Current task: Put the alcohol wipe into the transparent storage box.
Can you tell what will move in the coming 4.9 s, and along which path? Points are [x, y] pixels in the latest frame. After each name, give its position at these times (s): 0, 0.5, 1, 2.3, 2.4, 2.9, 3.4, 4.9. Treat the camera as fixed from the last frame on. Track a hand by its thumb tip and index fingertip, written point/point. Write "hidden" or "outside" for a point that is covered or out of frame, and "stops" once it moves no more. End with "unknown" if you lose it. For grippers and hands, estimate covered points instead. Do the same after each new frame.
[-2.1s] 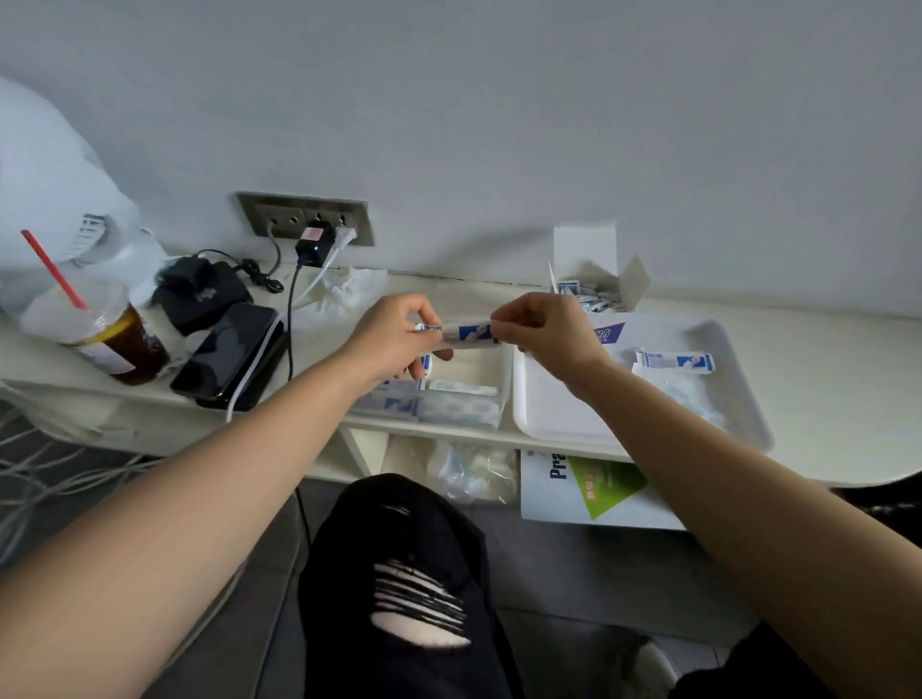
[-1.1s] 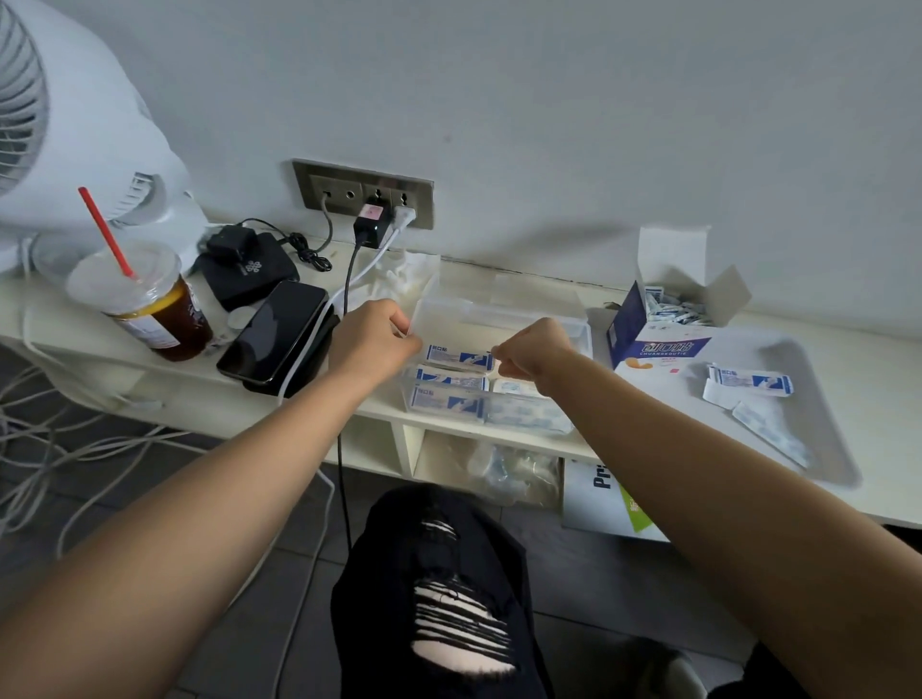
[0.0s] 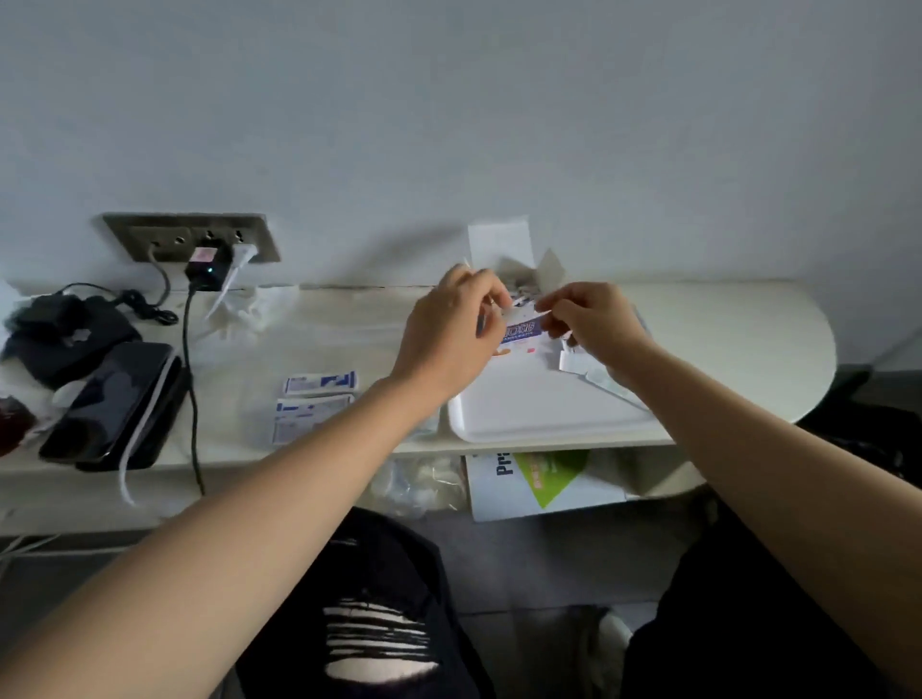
pale patterned wipe packet stack: [612, 388] [596, 379] [613, 350] [642, 334] [645, 333] [647, 332] [653, 335] [585, 375]
left hand: [489, 310]/[499, 303] [564, 375]/[579, 352] [567, 368]/[572, 355] [590, 374]/[587, 353] [589, 370]/[587, 359] [594, 355]/[585, 348] [588, 362]/[580, 355] [560, 380]/[563, 371]
right hand: [563, 315]/[537, 315] [618, 397]/[622, 373] [624, 358]/[629, 363] [644, 344]/[643, 339] [647, 343]/[646, 341] [650, 338]/[648, 346] [654, 338]/[652, 349] [604, 385]/[598, 368]

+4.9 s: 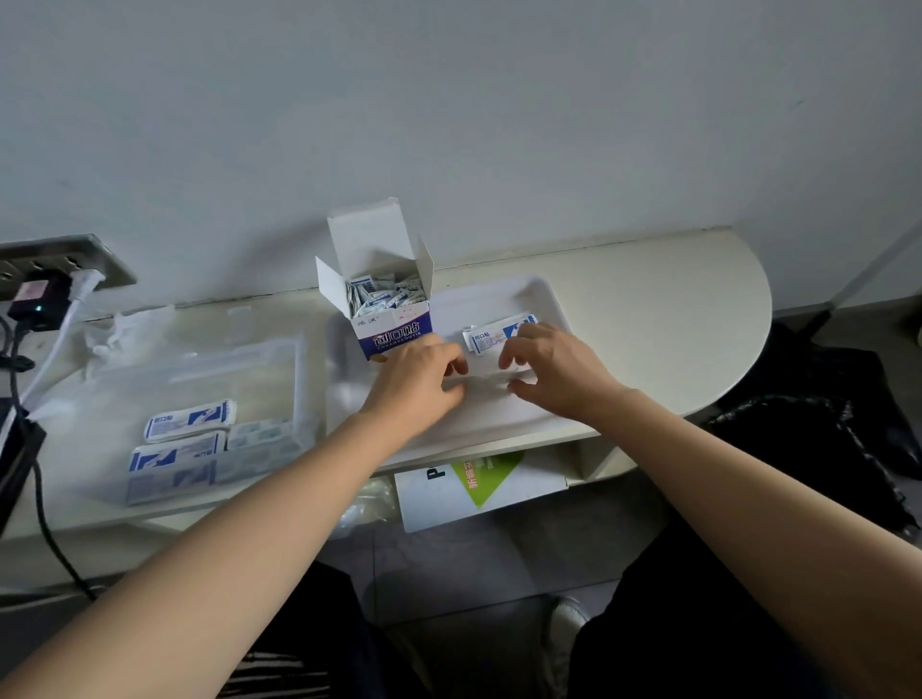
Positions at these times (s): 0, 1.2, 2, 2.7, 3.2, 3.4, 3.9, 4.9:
pale patterned wipe packet stack: [487, 373] [480, 379] [348, 355] [248, 393] [285, 400] [286, 400] [292, 409] hidden
left hand: [459, 382]/[464, 371] [459, 380]/[466, 376] [317, 343]/[316, 370] [229, 384]/[240, 382] [257, 392]/[266, 405] [254, 387]/[265, 382] [279, 401]/[281, 385] [318, 321]/[317, 333]
right hand: [511, 381]/[504, 362] [505, 374]/[496, 366] [377, 346]/[363, 340] [302, 355]/[281, 354] [298, 379]/[281, 376] [297, 380]/[280, 377] [298, 386]/[280, 380] [386, 353]/[367, 361]

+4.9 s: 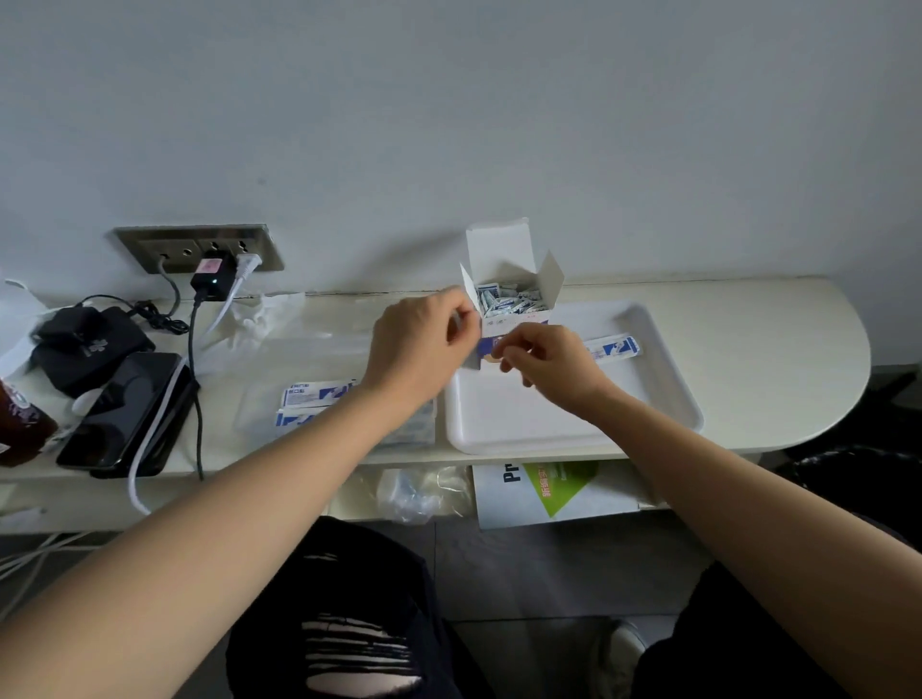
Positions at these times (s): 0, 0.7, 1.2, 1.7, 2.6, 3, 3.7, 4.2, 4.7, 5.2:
blue and white wipe packet stack: [609, 347] [590, 354] [608, 352] [586, 361] [591, 364] [586, 365] [574, 372] [599, 369] [626, 365] [642, 359]
white wipe packet: hidden hidden hidden hidden [591, 362] [612, 400] hidden hidden hidden hidden
pale patterned wipe packet: hidden hidden hidden hidden hidden hidden hidden [575, 381] [569, 388] [560, 413]
left hand: [472, 314]/[469, 325] [568, 375]/[566, 357] [583, 367]/[589, 368] [590, 370]/[587, 363] [587, 371]/[585, 358] [576, 372]/[572, 360] [578, 377]/[572, 372] [593, 376]/[592, 369] [573, 354]/[591, 368] [575, 366]/[584, 384]
right hand: [512, 352]/[496, 356] [597, 361]/[596, 341] [603, 366]/[599, 362] [595, 368]/[596, 373] [601, 367]/[598, 373] [597, 358]/[600, 367] [577, 374]/[581, 381] [594, 374]/[597, 375] [616, 369]/[608, 369] [634, 362]/[626, 361]

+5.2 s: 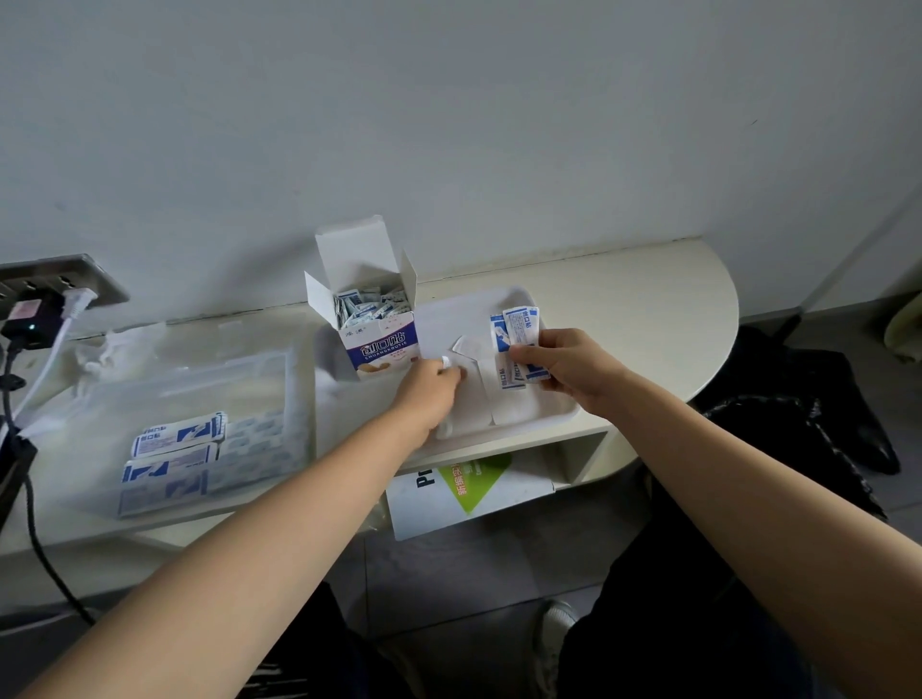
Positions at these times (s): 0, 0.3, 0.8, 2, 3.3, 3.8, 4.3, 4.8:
blue and white wipe packet stack: [519, 347] [537, 338] [540, 341] [472, 383] [491, 398] [486, 397] [436, 376] [225, 380]
pale patterned wipe packet: [445, 415] [465, 399] [497, 374] [438, 396] hidden hidden [445, 412] [445, 412]
left hand: [454, 364]/[466, 380] [479, 377]/[474, 345] [501, 381]/[479, 352] [398, 381]/[418, 384] [468, 384]/[467, 393] [460, 399]/[466, 395] [408, 365]/[417, 369] [163, 379]/[184, 388]
right hand: [508, 352]/[505, 351] [529, 342]/[530, 343] [534, 345]/[536, 349] [463, 389]/[457, 390] [508, 409]/[505, 399] [519, 402]/[511, 398] [468, 377]/[464, 372] [250, 377]/[244, 363]

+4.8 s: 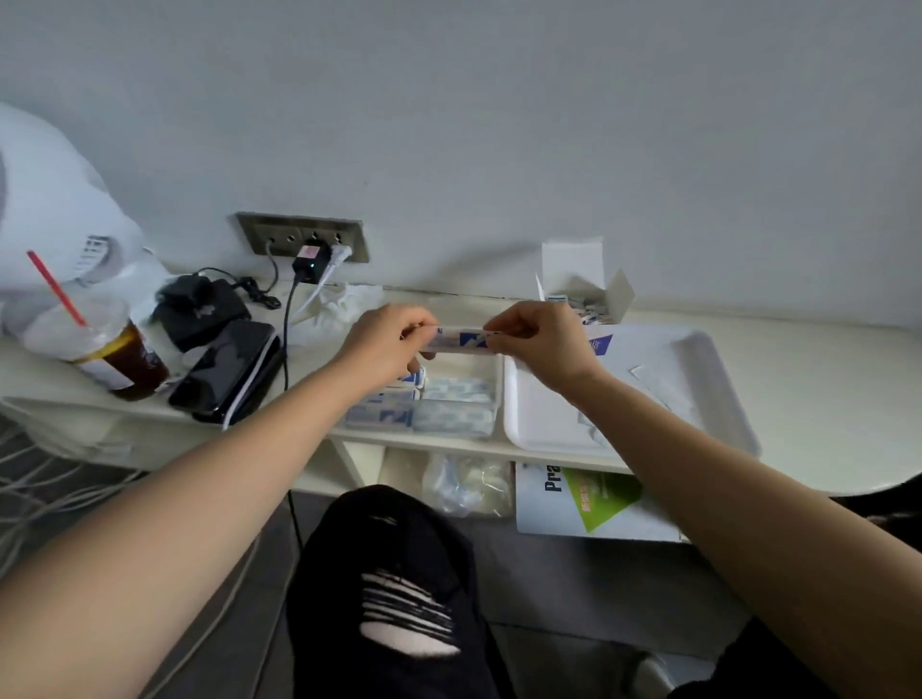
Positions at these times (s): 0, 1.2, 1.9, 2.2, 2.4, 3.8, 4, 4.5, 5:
blue and white wipe packet stack: [461, 340] [400, 373] [388, 373] stops
open blue and white cardboard box: [581, 313] [581, 313] [581, 313] [581, 313] [575, 327] [610, 327] [608, 325] [596, 326] [574, 331]
bunch of blue and white wipe packets: hidden hidden hidden hidden hidden hidden [627, 316] [649, 279] [682, 341]
left hand: [430, 325]/[440, 336] [350, 345]/[344, 335] [352, 322]/[335, 313] [499, 319]/[490, 287] [564, 356]/[531, 301] [596, 353]/[586, 305] [592, 352]/[582, 308] [595, 353]/[564, 313] [550, 348]/[520, 313]
right hand: [490, 342]/[489, 330] [424, 360]/[432, 363] [436, 349]/[434, 353] [575, 318]/[553, 313] [610, 345]/[591, 327] [627, 304]/[633, 305] [638, 297]/[635, 302] [702, 276]/[694, 281] [720, 349]/[709, 353]

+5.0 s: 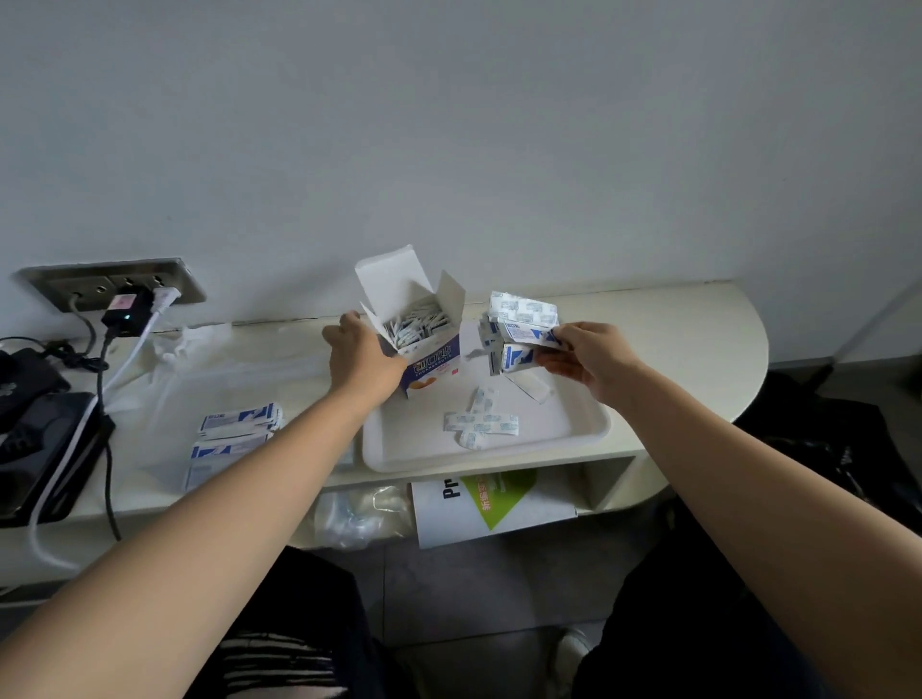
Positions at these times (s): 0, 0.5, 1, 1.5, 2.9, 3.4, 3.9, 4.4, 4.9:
bunch of blue and white wipe packets: [521, 331] [508, 363] [486, 405] [486, 387] [532, 374] [523, 409] [530, 407] [515, 399] [534, 399]
left hand: [398, 361]/[364, 330] [498, 386]/[487, 393] [463, 404]/[469, 398] [480, 400]/[478, 393] [459, 390]/[443, 390] [514, 413]/[512, 386] [515, 407]/[518, 402] [493, 402]/[494, 399] [508, 367]/[491, 367]
right hand: [556, 333]/[546, 339] [542, 362]/[536, 369] [534, 344]/[549, 328] [488, 386]/[491, 388] [536, 362]/[536, 364] [528, 415]/[526, 405] [549, 410]/[543, 405] [537, 403]/[536, 399] [558, 393]/[553, 388]

